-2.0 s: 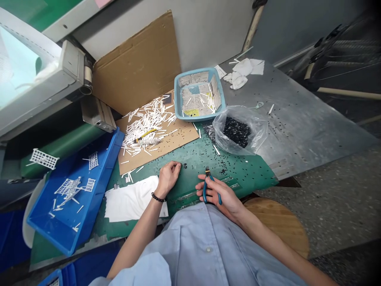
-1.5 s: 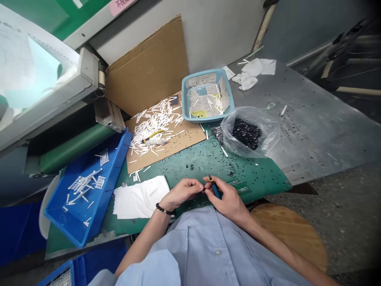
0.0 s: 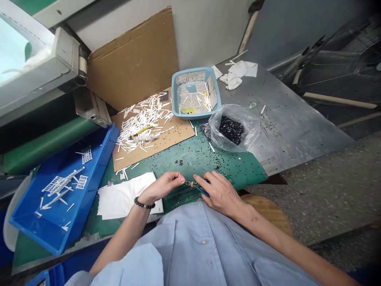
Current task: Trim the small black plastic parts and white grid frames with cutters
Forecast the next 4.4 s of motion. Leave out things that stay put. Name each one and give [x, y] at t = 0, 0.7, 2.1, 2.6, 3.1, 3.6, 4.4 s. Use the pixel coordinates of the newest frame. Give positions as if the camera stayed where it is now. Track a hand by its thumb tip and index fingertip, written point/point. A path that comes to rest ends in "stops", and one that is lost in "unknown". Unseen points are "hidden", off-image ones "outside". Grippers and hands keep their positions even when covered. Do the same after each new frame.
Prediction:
blue-handled cutters: [198, 188] [198, 189] [206, 181] [211, 182] [202, 182] [198, 182] [199, 183]
small black plastic part: [176, 162] [176, 162] [176, 162] [172, 163] [182, 168] [187, 175] [186, 175]
left hand: [187, 179]/[183, 186] [189, 177]/[183, 185] [175, 157]/[175, 162] [175, 159]/[173, 162] [182, 168]/[182, 165] [187, 174]/[188, 172] [185, 175]/[186, 174]
right hand: [203, 190]/[195, 176] [203, 190]/[196, 177] [201, 184]/[197, 175] [208, 178]/[201, 172] [199, 184]/[198, 170] [198, 184]/[197, 170] [200, 185]/[197, 174]

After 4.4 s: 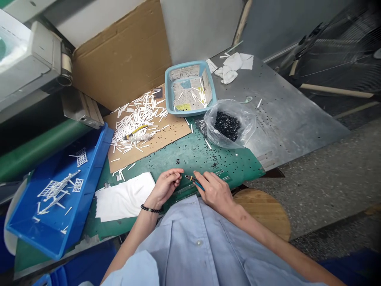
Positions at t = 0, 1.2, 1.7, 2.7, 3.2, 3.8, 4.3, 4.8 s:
small black plastic part: [178, 161] [178, 161] [178, 161] [179, 163] [172, 167] [190, 173] [190, 174] [192, 177]
left hand: [181, 174]/[182, 173] [186, 170]/[181, 174] [190, 173]/[184, 177] [178, 162]/[179, 163] [178, 168]/[179, 169] [189, 172]/[185, 175] [190, 172]/[185, 176] [193, 175]/[190, 178]

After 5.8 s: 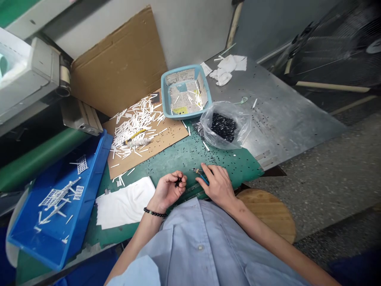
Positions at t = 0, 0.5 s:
blue-handled cutters: [202, 176] [196, 170]
left hand: [178, 180]/[180, 177] [224, 120]/[224, 111]

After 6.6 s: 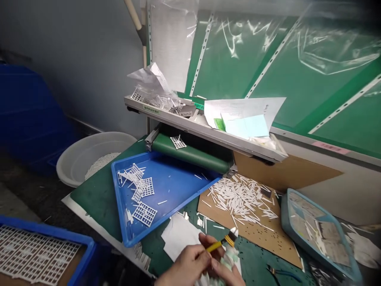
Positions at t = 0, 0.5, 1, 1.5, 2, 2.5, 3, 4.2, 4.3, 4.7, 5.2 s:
yellow-handled cutters with cloth wrap: [223, 245] [289, 251] [263, 252] [271, 265] [272, 267] [261, 265] [264, 270] [244, 274] [239, 272] [235, 280] [231, 278]
white plastic grid frame: [145, 214] [145, 214] [145, 214] [145, 214] [145, 214] [145, 214] [145, 214] [149, 213] [146, 212] [190, 244] [198, 252]
left hand: [213, 252]/[211, 268] [204, 254]/[203, 250] outside/[254, 283] outside outside [265, 281]/outside outside [148, 209]/[147, 209] [146, 205]/[145, 203] [196, 228]/[197, 227] [210, 275]/[198, 228]

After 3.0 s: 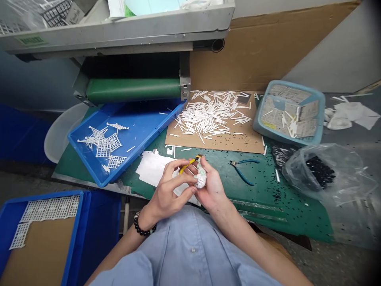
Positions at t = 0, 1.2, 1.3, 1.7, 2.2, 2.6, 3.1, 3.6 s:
yellow-handled cutters with cloth wrap: [193, 167] [185, 174] [181, 174] [182, 180] [183, 179] [175, 180] stops
white plastic grid frame: [117, 161] [117, 162] [111, 162] [144, 170] [158, 171] [161, 172] stops
left hand: [193, 187]/[197, 181] [109, 160]/[112, 160] [103, 158]/[105, 157] [145, 158]/[147, 157] [167, 183]/[150, 158] [172, 182]/[155, 158] [173, 184]/[158, 161] [173, 184]/[158, 161]
right hand: [201, 155]/[197, 160] [178, 172]/[180, 170] [176, 172]/[178, 170] [174, 178]/[179, 176] [178, 183]/[179, 181] [178, 188]/[177, 180] [174, 186]/[176, 184] [180, 186]/[177, 183]

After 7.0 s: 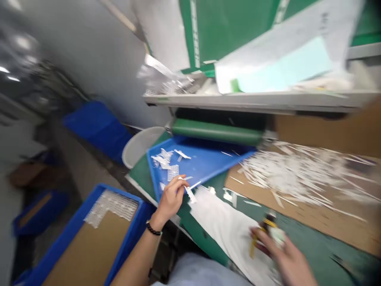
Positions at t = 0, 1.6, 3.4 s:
yellow-handled cutters with cloth wrap: hidden [225, 230] [198, 232]
white plastic grid frame: [188, 191] [217, 219] [117, 226]
left hand: [182, 188]/[190, 189] [224, 233]/[214, 200] [113, 227]/[113, 228]

